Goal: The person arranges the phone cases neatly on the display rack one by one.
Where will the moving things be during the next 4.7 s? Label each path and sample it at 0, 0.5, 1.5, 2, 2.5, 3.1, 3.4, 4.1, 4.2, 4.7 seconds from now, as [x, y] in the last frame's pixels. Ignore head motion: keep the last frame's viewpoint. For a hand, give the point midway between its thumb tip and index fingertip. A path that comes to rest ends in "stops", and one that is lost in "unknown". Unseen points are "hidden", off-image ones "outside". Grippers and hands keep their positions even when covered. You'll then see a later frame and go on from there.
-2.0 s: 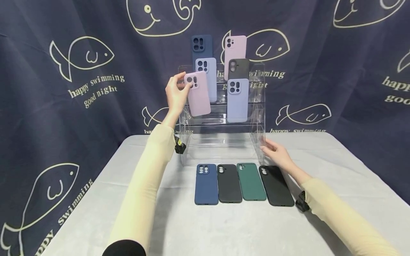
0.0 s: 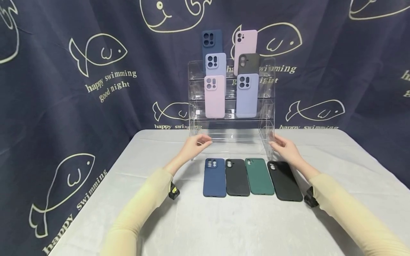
dark blue phone case: [215, 177] [215, 177] [214, 185] [214, 185] [212, 180] [212, 175] [212, 167] [219, 147] [221, 143] [229, 120]
left hand: [215, 141] [215, 158] [213, 167] [212, 169] [210, 163] [210, 155] [209, 147] [216, 129] [217, 125] [226, 103]

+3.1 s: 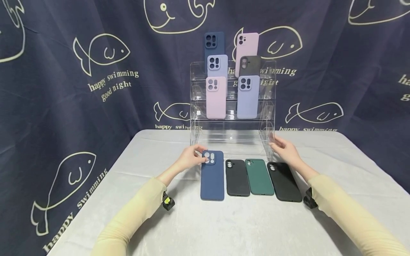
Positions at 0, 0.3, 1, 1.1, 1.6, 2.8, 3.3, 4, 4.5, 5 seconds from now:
dark blue phone case: [213, 175] [213, 167] [220, 147] [222, 144] [230, 121] [246, 118] stops
left hand: [211, 155] [210, 148] [217, 129] [219, 125] [227, 104] [239, 105] [235, 117] [232, 145] [232, 156] [234, 163]

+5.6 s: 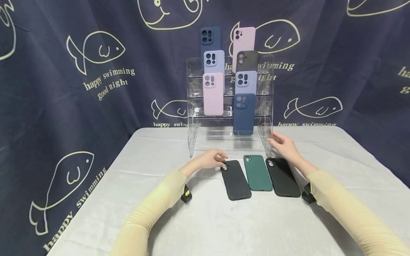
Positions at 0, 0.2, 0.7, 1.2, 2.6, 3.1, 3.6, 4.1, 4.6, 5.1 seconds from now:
black phone case: [236, 180] [235, 182] [235, 182] [228, 180] [215, 137] [210, 117] [209, 107] [213, 115] stops
left hand: [230, 164] [230, 166] [226, 169] [227, 163] [210, 119] [203, 101] [204, 94] [208, 100] [199, 103] [189, 118]

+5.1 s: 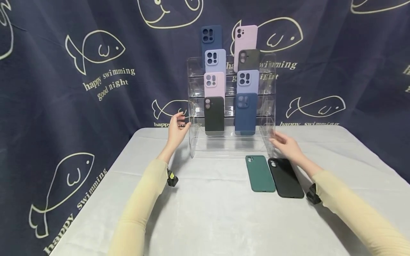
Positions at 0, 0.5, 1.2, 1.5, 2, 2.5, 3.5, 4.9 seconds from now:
black phone case: [286, 178] [286, 178] [285, 177] [286, 177] [286, 174] [291, 162] [256, 135] [212, 136]
left hand: [190, 118] [195, 132] [195, 133] [195, 133] stops
right hand: [277, 135] [279, 153] [289, 167] [290, 167] [291, 158] [299, 141] [271, 116] [222, 120]

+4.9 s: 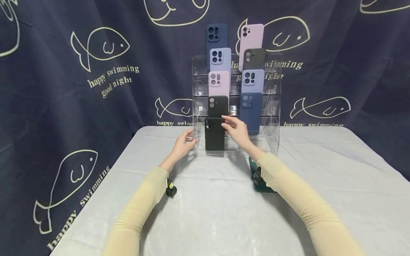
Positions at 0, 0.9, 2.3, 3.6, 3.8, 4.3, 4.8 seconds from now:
green phone case: [261, 183] [261, 183] [269, 183] [268, 181] [267, 175] [265, 143] hidden
right hand: [226, 120] [249, 137] [267, 164] [273, 162] [273, 153] [276, 126] unknown

